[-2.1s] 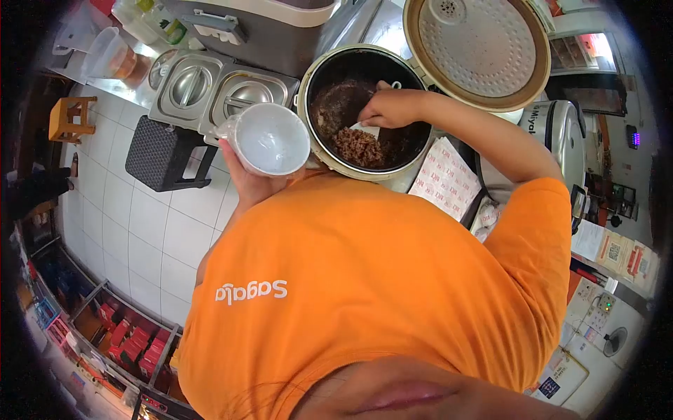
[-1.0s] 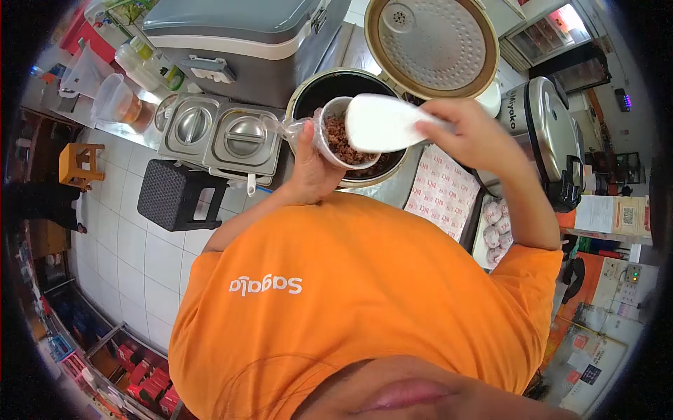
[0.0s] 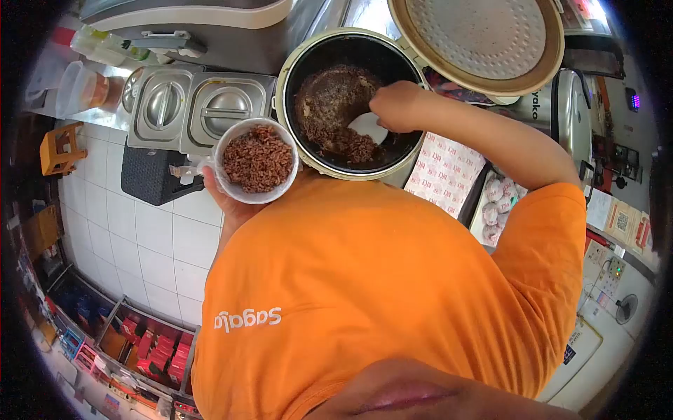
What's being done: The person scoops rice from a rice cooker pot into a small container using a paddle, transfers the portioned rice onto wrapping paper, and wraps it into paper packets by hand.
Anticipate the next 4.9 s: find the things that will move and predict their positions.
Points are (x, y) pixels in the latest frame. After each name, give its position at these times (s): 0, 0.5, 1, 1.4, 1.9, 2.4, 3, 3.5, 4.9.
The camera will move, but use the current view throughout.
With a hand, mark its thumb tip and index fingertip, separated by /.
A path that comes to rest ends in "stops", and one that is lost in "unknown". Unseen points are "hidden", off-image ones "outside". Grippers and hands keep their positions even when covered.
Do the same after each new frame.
white rice paddle: (370, 126) (373, 125) (345, 92) (352, 123) (378, 101) (348, 133) (346, 119) (314, 107) (335, 132)
small white plastic bowl: (256, 161) (256, 158) (322, 115) (332, 145) (233, 138) (244, 157) (240, 158) (285, 124) (236, 157)
portion of red rice: (257, 160) (256, 156) (324, 117) (314, 141) (232, 134) (243, 158) (241, 159) (287, 132) (238, 157)
left hand: (197, 170)/(242, 132) (187, 170)/(241, 126) (245, 109)/(323, 79) (272, 147)/(329, 102) (173, 154)/(218, 104) (192, 166)/(232, 129) (184, 169)/(224, 130) (215, 121)/(281, 85) (184, 161)/(233, 122)
right hand: (388, 122)/(391, 114) (395, 122)/(384, 113) (419, 142)/(394, 106) (387, 167)/(396, 160) (404, 117)/(424, 113) (365, 145)/(375, 143) (368, 121)/(364, 112) (377, 133)/(355, 107) (351, 124)/(360, 116)

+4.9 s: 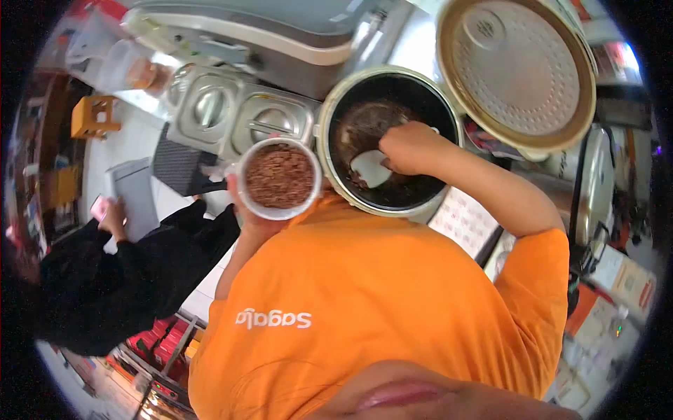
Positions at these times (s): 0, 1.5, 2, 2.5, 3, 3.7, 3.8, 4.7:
white rice paddle: (372, 167) (359, 178) (405, 137) (418, 151) stops
small white plastic bowl: (279, 178) (340, 183) (310, 163) (399, 229) (480, 233) (447, 179) (448, 179) (437, 179)
portion of red rice: (279, 176) (327, 189) (311, 163) (399, 227) (439, 225) (467, 223) stops
left hand: (228, 171)/(280, 144) (278, 192)/(335, 164) (254, 182)/(305, 150) (377, 217)/(433, 215) (480, 244)/(492, 227) (458, 195)/(459, 173) (454, 201)/(457, 176) (448, 250)/(446, 245)
right hand: (389, 164)/(399, 157) (391, 227)/(376, 201) (433, 194)/(423, 170) (490, 208)/(494, 194) (473, 251)/(474, 245) (467, 257)/(473, 249) (463, 260)/(471, 251) (468, 261)/(469, 255)

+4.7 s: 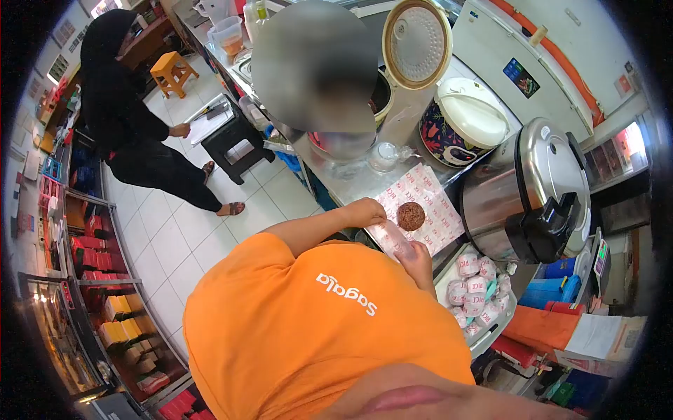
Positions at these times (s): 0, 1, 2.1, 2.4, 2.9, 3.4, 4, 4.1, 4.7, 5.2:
printed wrapping paper sheet: (411, 214) (394, 231) (402, 235) (402, 235) (396, 227) (401, 222) (403, 228) (403, 226) (415, 244) (418, 264)
left hand: (382, 222)/(382, 220) (390, 211)/(386, 205) (390, 227)/(406, 226) (390, 218)/(394, 220) (382, 232)/(385, 227) (391, 233)/(388, 221) (391, 237)/(387, 237) (390, 234)/(386, 230) (404, 265)/(404, 248) (411, 289)/(423, 260)
right hand: (405, 250)/(408, 247) (422, 238)/(430, 235) (408, 251)/(408, 246) (411, 253)/(410, 250) (405, 249)/(408, 241) (418, 233)/(425, 218) (418, 239)/(419, 240) (418, 237)/(421, 237) (424, 238)/(416, 240) (410, 279)/(406, 271)

